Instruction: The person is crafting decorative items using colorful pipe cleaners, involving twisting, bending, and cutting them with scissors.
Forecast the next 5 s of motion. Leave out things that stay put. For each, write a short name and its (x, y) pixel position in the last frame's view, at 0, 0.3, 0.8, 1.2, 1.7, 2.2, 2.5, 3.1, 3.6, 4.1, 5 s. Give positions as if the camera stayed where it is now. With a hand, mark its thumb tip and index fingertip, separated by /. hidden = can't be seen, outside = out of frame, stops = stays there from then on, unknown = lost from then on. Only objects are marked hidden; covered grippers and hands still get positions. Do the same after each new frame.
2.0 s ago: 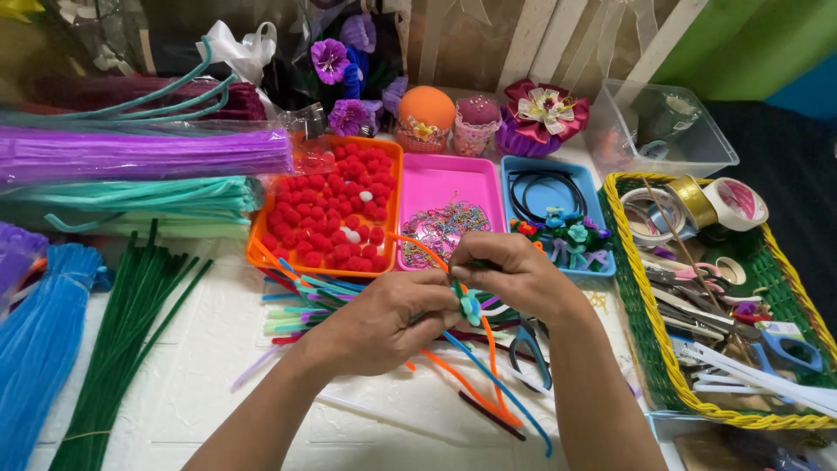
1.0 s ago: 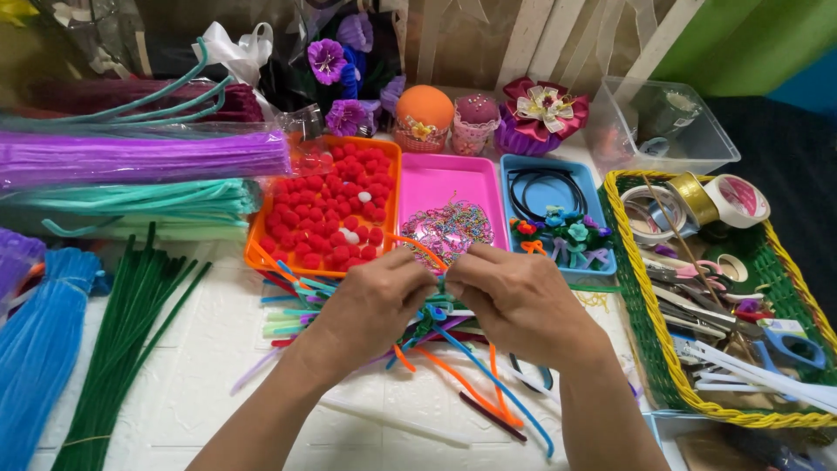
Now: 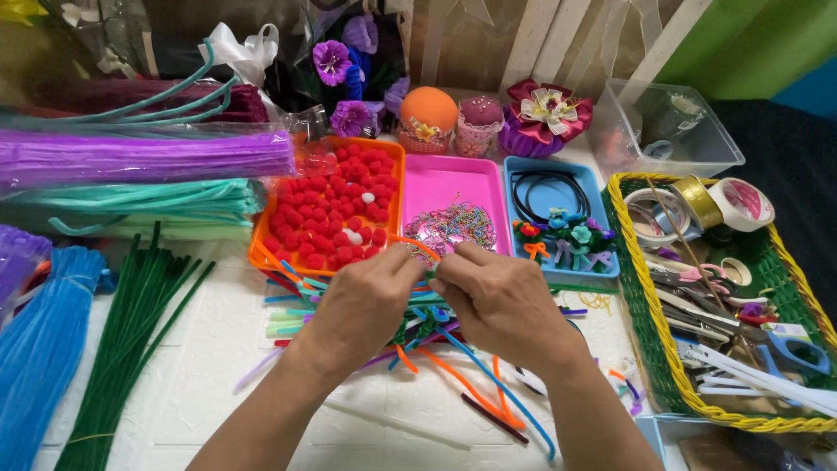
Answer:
teal pipe cleaner flower with green stem: (430, 273) (458, 275) (419, 235) (478, 304) (433, 238) (426, 250) (420, 255) (412, 246) (410, 241) (430, 250) (384, 234)
left hand: (412, 271)/(414, 279) (443, 273)/(446, 273) (397, 245)/(403, 243) (454, 296)/(453, 304) (415, 251)/(421, 243) (419, 261)/(430, 256) (426, 272)/(423, 264) (423, 262)/(418, 259) (424, 256)/(423, 256) (422, 257)/(428, 259) (377, 248)/(384, 253)
right hand: (444, 277)/(446, 292) (449, 259)/(438, 272) (426, 273)/(423, 280) (471, 263)/(458, 280) (446, 268)/(415, 252) (442, 268)/(423, 281) (437, 283)/(416, 287) (414, 286)/(408, 287) (417, 288)/(427, 287) (457, 254)/(457, 278) (524, 222)/(518, 210)

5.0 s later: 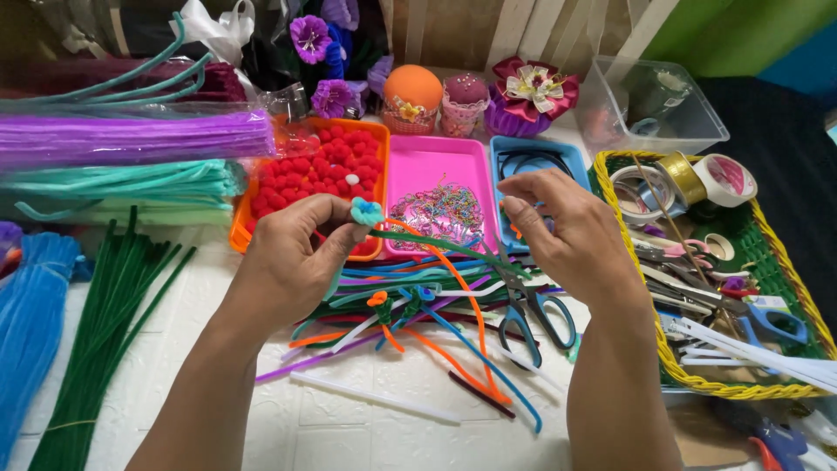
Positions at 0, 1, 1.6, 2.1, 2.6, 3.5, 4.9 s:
teal pipe cleaner flower with green stem: (366, 213) (373, 214) (336, 222) (357, 296) (359, 301) (366, 314) (368, 325)
black and blue handled scissors: (522, 296) (521, 295) (548, 295) (531, 298) stops
left hand: (359, 228)/(367, 233) (375, 229)/(379, 235) (351, 241)/(353, 249) (364, 318)/(371, 310) (368, 325)/(378, 310) (358, 320)/(357, 315) (358, 272)/(352, 272)
right hand: (508, 199)/(503, 187) (521, 328)/(544, 314) (551, 325)/(581, 323) (562, 314)/(575, 309) (403, 328)/(409, 327) (456, 282)/(449, 276) (434, 276)/(421, 273)

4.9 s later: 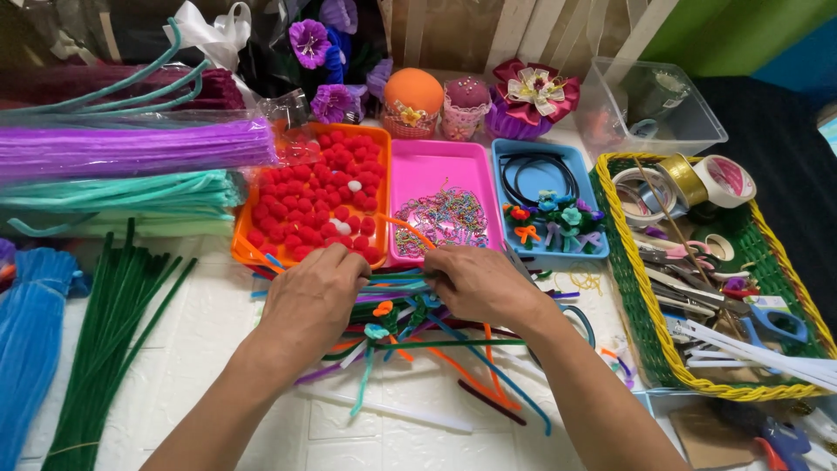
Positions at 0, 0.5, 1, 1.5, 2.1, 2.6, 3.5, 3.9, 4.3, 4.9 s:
dark green pipe cleaner: (396, 276) (387, 251) (443, 207) (453, 226) (452, 233) (445, 223) (468, 228) (459, 224) (482, 238) (453, 215)
left hand: (363, 281)/(357, 280) (291, 266)/(287, 267) (395, 228)/(406, 229) (446, 221)/(454, 236) (448, 229)/(457, 260) (441, 234)/(450, 259) (451, 270)/(459, 270) (436, 267)/(443, 263) (444, 277)/(451, 290) (421, 260)/(436, 260)
right hand: (440, 283)/(427, 280) (461, 274)/(455, 240) (486, 223)/(483, 242) (473, 199)/(457, 207) (463, 210)/(446, 224) (453, 208)/(434, 213) (508, 193)/(490, 203) (497, 195)/(488, 198) (522, 207)/(521, 224) (550, 341)/(568, 335)

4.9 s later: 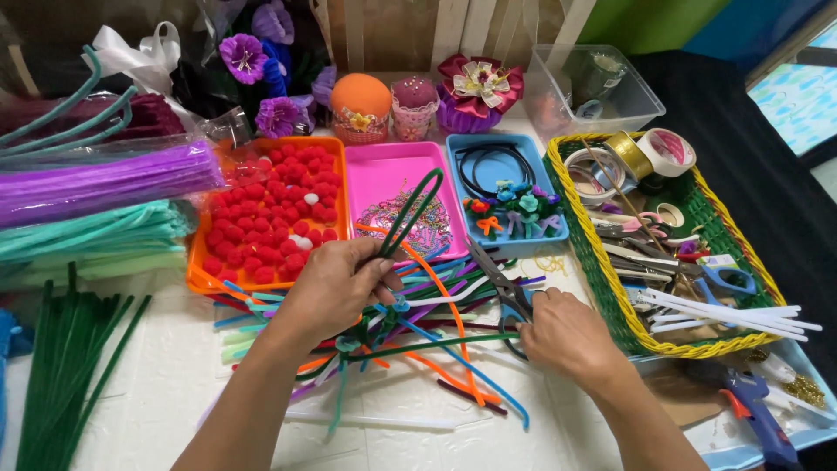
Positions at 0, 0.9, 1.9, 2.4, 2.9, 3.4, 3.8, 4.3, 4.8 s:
black and blue handled scissors: (506, 289) (545, 242) (474, 241) (483, 239) (498, 240) (488, 256) (524, 252) stops
dark green pipe cleaner: (411, 216) (414, 222) (430, 238) (439, 241) (428, 230) (421, 226) (430, 227) (467, 214) (470, 231)
short dark green pipe cleaner piece: hidden hidden hidden hidden (420, 226) (403, 219) (411, 220) (400, 228) hidden
left hand: (384, 265)/(400, 263) (390, 271)/(403, 270) (395, 278)/(409, 272) (401, 280)/(415, 273) (396, 278)/(408, 272) (394, 278)/(404, 273) (400, 280)/(413, 277) (373, 270)/(377, 263) (368, 290)/(370, 275)
right hand: (523, 327)/(540, 318) (555, 295)/(587, 255) (516, 246)/(445, 285) (516, 243)/(453, 288) (510, 242)/(484, 274) (497, 282)/(527, 263) (475, 253)/(485, 244) (461, 213)/(449, 230) (468, 225)/(452, 244)

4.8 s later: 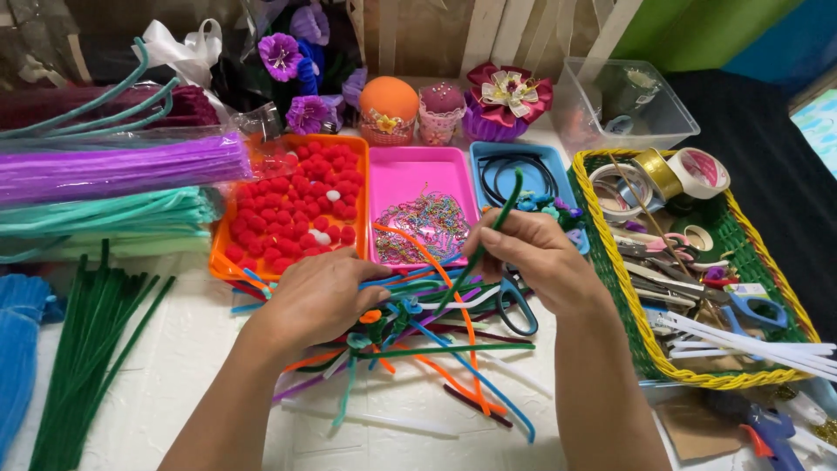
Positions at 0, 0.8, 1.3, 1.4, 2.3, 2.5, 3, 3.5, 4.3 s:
black and blue handled scissors: (510, 287) (510, 287) (510, 287) (510, 287) (510, 287) (510, 287) (510, 287) (509, 285) (520, 255)
dark green pipe cleaner: (488, 239) (467, 246) (428, 247) (427, 246) (416, 239) (416, 242) (414, 244) (411, 237) (393, 227)
left hand: (382, 291)/(385, 276) (408, 251)/(414, 238) (419, 250)/(421, 227) (420, 252)/(420, 224) (394, 229)/(400, 220) (395, 228)/(398, 217) (394, 230)/(400, 223) (408, 236)/(414, 218) (391, 227)/(398, 214)
right hand: (486, 233)/(469, 251) (482, 216)/(461, 240) (442, 251)/(443, 281) (441, 251)/(443, 279) (426, 251)/(423, 248) (422, 257)/(415, 245) (437, 252)/(427, 269) (491, 245)/(496, 239) (532, 289)/(548, 281)

